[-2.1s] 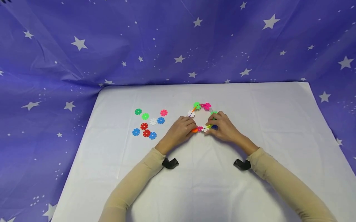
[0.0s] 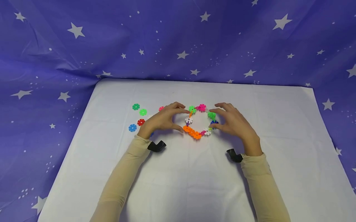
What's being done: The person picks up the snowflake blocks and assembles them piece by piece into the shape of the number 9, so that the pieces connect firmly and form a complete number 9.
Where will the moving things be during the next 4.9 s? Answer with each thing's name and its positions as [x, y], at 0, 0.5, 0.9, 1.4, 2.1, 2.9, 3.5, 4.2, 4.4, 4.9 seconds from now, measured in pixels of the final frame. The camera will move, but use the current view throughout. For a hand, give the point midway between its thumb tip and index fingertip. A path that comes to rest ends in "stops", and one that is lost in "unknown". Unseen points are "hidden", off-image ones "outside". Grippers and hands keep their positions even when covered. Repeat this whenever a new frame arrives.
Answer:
left hand: [186, 123] [187, 126] [182, 115] [186, 121] [189, 126] [191, 128] [187, 117] [193, 132] stops
right hand: [210, 120] [205, 130] [215, 118] [213, 120] [196, 137] [197, 138] [204, 135] [196, 136] stops

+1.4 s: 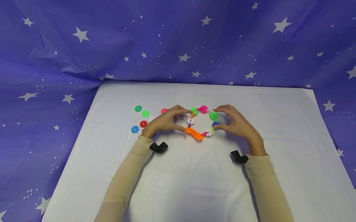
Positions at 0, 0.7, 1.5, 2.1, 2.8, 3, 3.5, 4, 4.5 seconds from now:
left hand: [188, 122] [191, 128] [192, 130] [189, 118] [195, 133] stops
right hand: [215, 121] [198, 139] [199, 139] [206, 137] [198, 137] stops

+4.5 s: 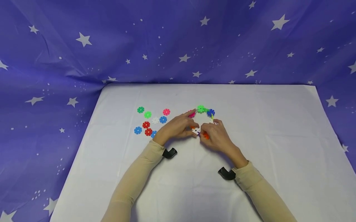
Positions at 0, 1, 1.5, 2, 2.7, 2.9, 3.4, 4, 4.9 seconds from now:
right hand: [203, 136] [203, 136] [203, 137] [205, 136] [202, 132] [201, 132] [201, 131] [200, 130] [221, 110]

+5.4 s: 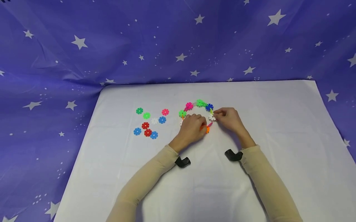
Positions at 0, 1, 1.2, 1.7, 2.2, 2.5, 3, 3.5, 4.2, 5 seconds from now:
red snowflake block: [147, 133] [147, 133] [147, 133] [147, 133] [147, 133] [147, 133] [147, 133] [147, 133] [147, 133] [177, 116]
left hand: [205, 126] [206, 124] [205, 125] [208, 128] [193, 123] [193, 126] [194, 127] [168, 119] [147, 132] [176, 118]
right hand: [214, 114] [211, 118] [211, 119] [211, 120] [213, 110] [213, 111] [212, 111] [214, 110] [221, 107] [219, 111]

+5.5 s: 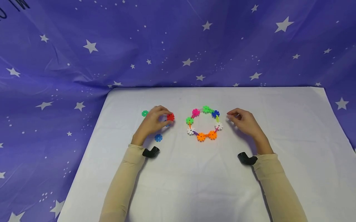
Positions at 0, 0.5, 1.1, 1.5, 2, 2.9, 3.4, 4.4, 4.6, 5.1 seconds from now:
ring of multicolored snowflake blocks: [204, 123] [204, 123] [204, 123] [204, 123] [198, 128] [185, 140] [184, 148] [172, 151] [173, 150] [181, 145]
red snowflake block: [170, 117] [157, 125] stops
dark green snowflake block: [145, 113] [146, 113] [151, 116] stops
pink snowflake block: [170, 115] [170, 115] [170, 115] [170, 115] [170, 115] [170, 115] [170, 115] [178, 116] [188, 114] [202, 121]
left hand: [170, 119] [154, 123] [152, 125] [156, 124] [186, 125] [174, 131] [173, 139] [164, 138] [167, 136] [183, 131]
right hand: [228, 116] [228, 116] [228, 116] [220, 118] [211, 123] [197, 136] [196, 141] [175, 117] [186, 117] [199, 123]

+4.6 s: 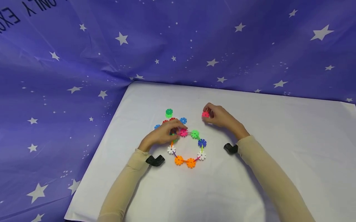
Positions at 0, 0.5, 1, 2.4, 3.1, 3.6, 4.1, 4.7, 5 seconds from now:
ring of multicolored snowflake blocks: [187, 148] [195, 144] [196, 145] [198, 146] [199, 147] [196, 148] [182, 153] [179, 152] [179, 149]
pink snowflake block: [206, 115] [219, 123] [215, 126] [215, 129] [214, 130] [212, 131] [198, 136] [192, 135] [192, 132]
light blue snowflake block: [183, 121] [183, 121] [183, 121] [183, 121] [183, 121] [183, 121] [183, 121] [183, 121] [193, 121]
left hand: [183, 133] [199, 130] [203, 131] [207, 132] [208, 132] [205, 134] [192, 141] [186, 140] [187, 138]
right hand: [203, 117] [216, 125] [214, 126] [214, 129] [215, 132] [215, 129] [210, 123] [183, 123] [190, 122]

